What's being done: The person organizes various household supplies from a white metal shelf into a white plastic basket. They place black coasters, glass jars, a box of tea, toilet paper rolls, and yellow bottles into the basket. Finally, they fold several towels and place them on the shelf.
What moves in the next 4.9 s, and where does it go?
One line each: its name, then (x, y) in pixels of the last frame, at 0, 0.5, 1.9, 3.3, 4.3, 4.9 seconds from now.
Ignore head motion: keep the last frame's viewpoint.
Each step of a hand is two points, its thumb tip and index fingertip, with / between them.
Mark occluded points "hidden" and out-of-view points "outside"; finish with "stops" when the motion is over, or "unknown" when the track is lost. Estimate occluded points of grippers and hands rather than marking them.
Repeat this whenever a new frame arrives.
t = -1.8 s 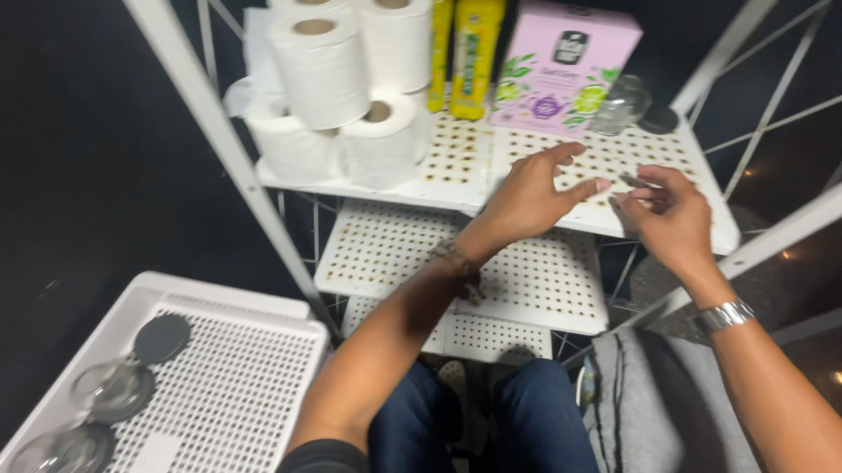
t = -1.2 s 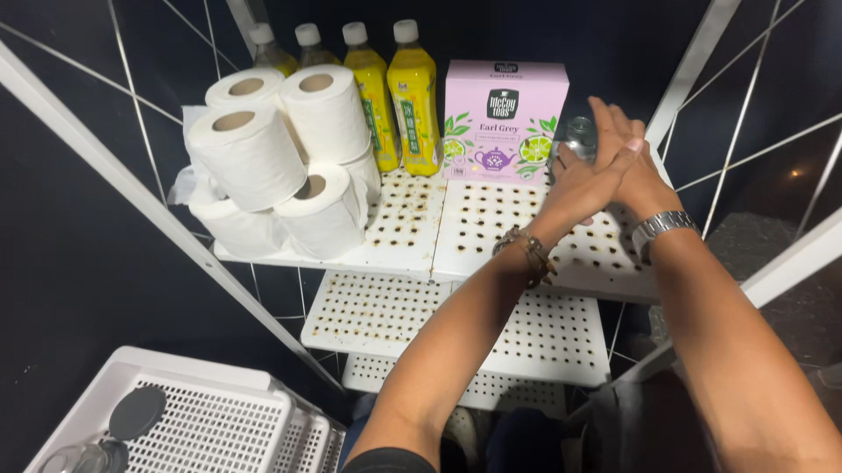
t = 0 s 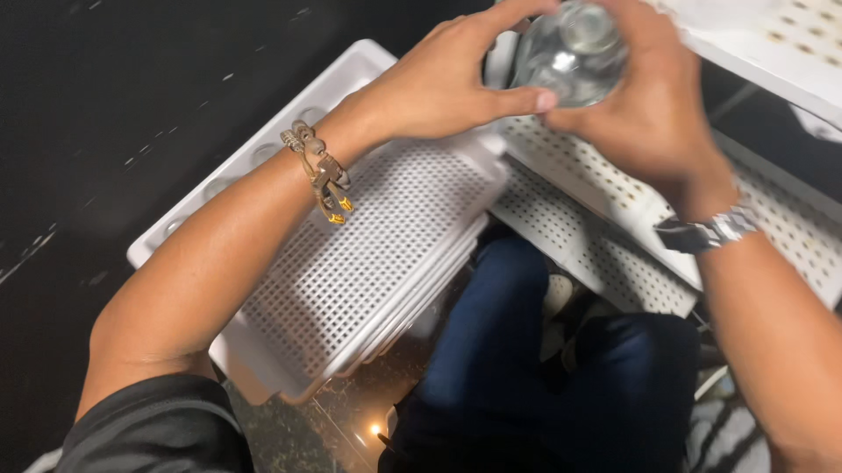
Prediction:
clear glass jar: (572, 55) (603, 88) (402, 89) stops
round black coaster: outside outside outside outside (438, 131) (445, 133)
left hand: (561, 117)/(570, 21) (576, 120)/(609, 73) outside (760, 249)/outside (472, 177)/(443, 150) (564, 276)/(566, 239)
right hand: (547, 119)/(598, 5) (569, 120)/(618, 60) outside (780, 192)/(809, 123) (458, 161)/(453, 130) (596, 236)/(605, 215)

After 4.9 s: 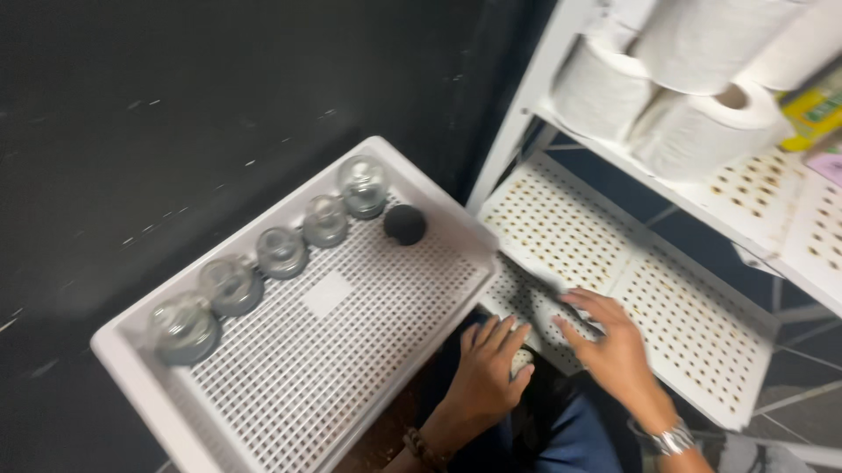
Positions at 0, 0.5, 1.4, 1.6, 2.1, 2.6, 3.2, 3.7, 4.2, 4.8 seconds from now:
pink Earl Grey tea box: (826, 163) (826, 163) outside (664, 267) (257, 355) (224, 353) (233, 344) stops
white toilet paper roll: (717, 39) (717, 39) (717, 39) (717, 39) (717, 39) (717, 39) (717, 39) (717, 39) (727, 98) (365, 293)
left hand: (534, 372)/(530, 333) outside outside (625, 400)/(601, 310) (270, 462)/(159, 426) (221, 439)/(123, 419) (590, 334)/(588, 308) (723, 87)/(651, 35) (759, 111)/(680, 39) (413, 358)/(337, 325)
right hand: (557, 330)/(561, 307) outside (838, 294)/(808, 288) (659, 312)/(669, 288) (289, 376)/(304, 298) (275, 383)/(290, 292) (747, 312)/(784, 282) (771, 175)/(817, 144) unknown

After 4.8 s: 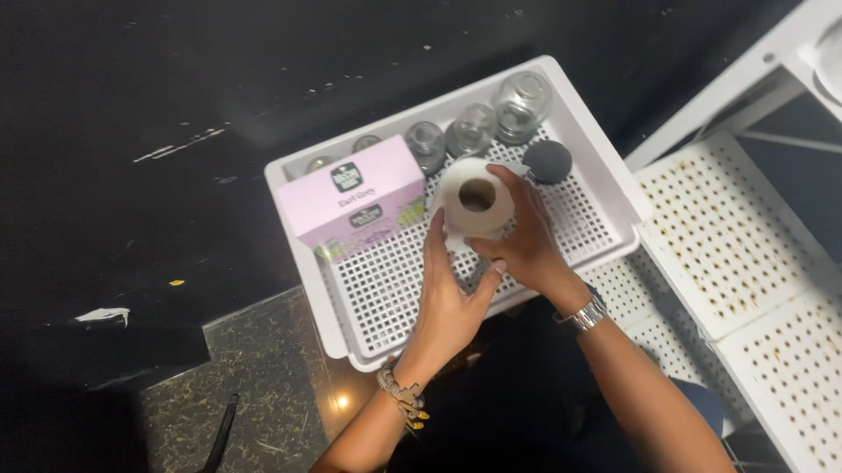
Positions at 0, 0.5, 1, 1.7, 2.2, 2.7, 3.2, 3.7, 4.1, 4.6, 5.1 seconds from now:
white toilet paper roll: (478, 201) (463, 196) (455, 189) stops
white toilet paper roll: outside outside outside outside outside (560, 177) (526, 168) (545, 184) (437, 268) (367, 275) (367, 274)
left hand: (506, 274)/(444, 219) (473, 269)/(420, 223) (480, 257)/(420, 217) outside outside (582, 266)/(515, 216) (544, 230)/(493, 199) (552, 264)/(498, 214) (451, 339)/(401, 284) (399, 328)/(360, 288) (806, 315)/(798, 257)
right hand: (468, 244)/(494, 174) (458, 243)/(512, 165) (443, 245)/(479, 163) outside outside (527, 222)/(604, 157) (498, 196)/(559, 144) (516, 224)/(590, 170) (423, 320)/(468, 257) (397, 329)/(427, 258) outside

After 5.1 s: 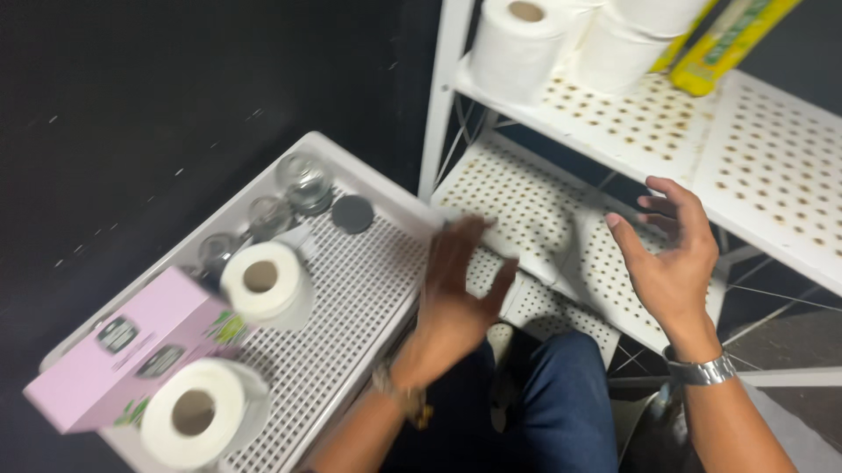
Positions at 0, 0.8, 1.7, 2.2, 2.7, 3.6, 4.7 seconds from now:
white toilet paper roll: (518, 47) (528, 86) (285, 372) stops
white toilet paper roll: hidden outside outside outside outside outside (592, 197)
left hand: (510, 267)/(488, 229) (521, 135)/(480, 99) (332, 449)/(276, 427) (478, 456)/(468, 408) (497, 413)/(499, 397) (575, 349)/(575, 327) (602, 302)/(535, 230)
right hand: (611, 223)/(644, 191) (510, 143)/(568, 76) (296, 421)/(296, 335) (469, 415)/(470, 382) (491, 404)/(488, 384) (555, 347)/(566, 318) (554, 269)/(615, 193)

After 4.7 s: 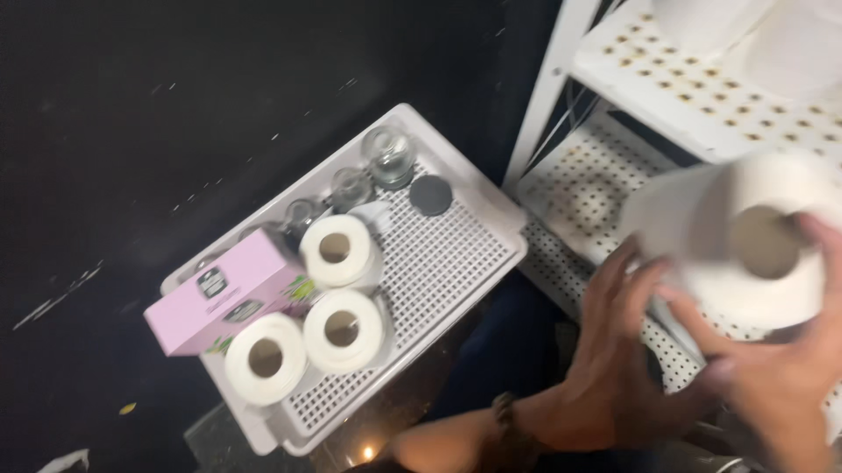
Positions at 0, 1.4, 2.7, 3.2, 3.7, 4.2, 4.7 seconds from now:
white toilet paper roll: (743, 243) (399, 223) (399, 223) (399, 223) (391, 219) (348, 213) (319, 232)
white toilet paper roll: hidden hidden (335, 342) (241, 360) stops
left hand: (721, 377)/(650, 266) (610, 234)/(601, 199) (373, 425)/(305, 391) (301, 443)/(226, 440) (441, 255)/(403, 242) (397, 304)/(317, 258) (516, 300)/(491, 265)
right hand: (658, 302)/(775, 230) (680, 222)/(772, 168) (352, 401)/(380, 302) (314, 387)/(328, 297) (410, 242)/(414, 213) (351, 260)/(377, 193) (511, 227)/(534, 172)

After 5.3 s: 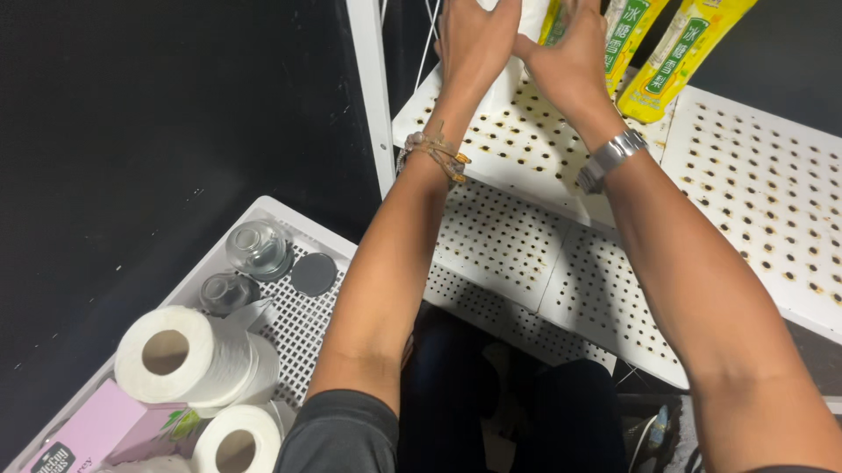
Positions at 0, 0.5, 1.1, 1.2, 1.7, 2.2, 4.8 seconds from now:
white toilet paper roll: (524, 33) (421, 164) (217, 427) (214, 428) (218, 423) stops
white toilet paper roll: (480, 86) (480, 86) (480, 86) (480, 86) (480, 86) (486, 71) (294, 317)
left hand: outside (461, 277)/(379, 213) outside outside (377, 400)/(357, 375) (495, 87)/(445, 55) (545, 356)/(549, 355)
right hand: (509, 37)/outside (414, 257)/(464, 123) outside/(225, 389) outside/(222, 386) (469, 268)/(486, 220) (498, 128)/(545, 68) unknown

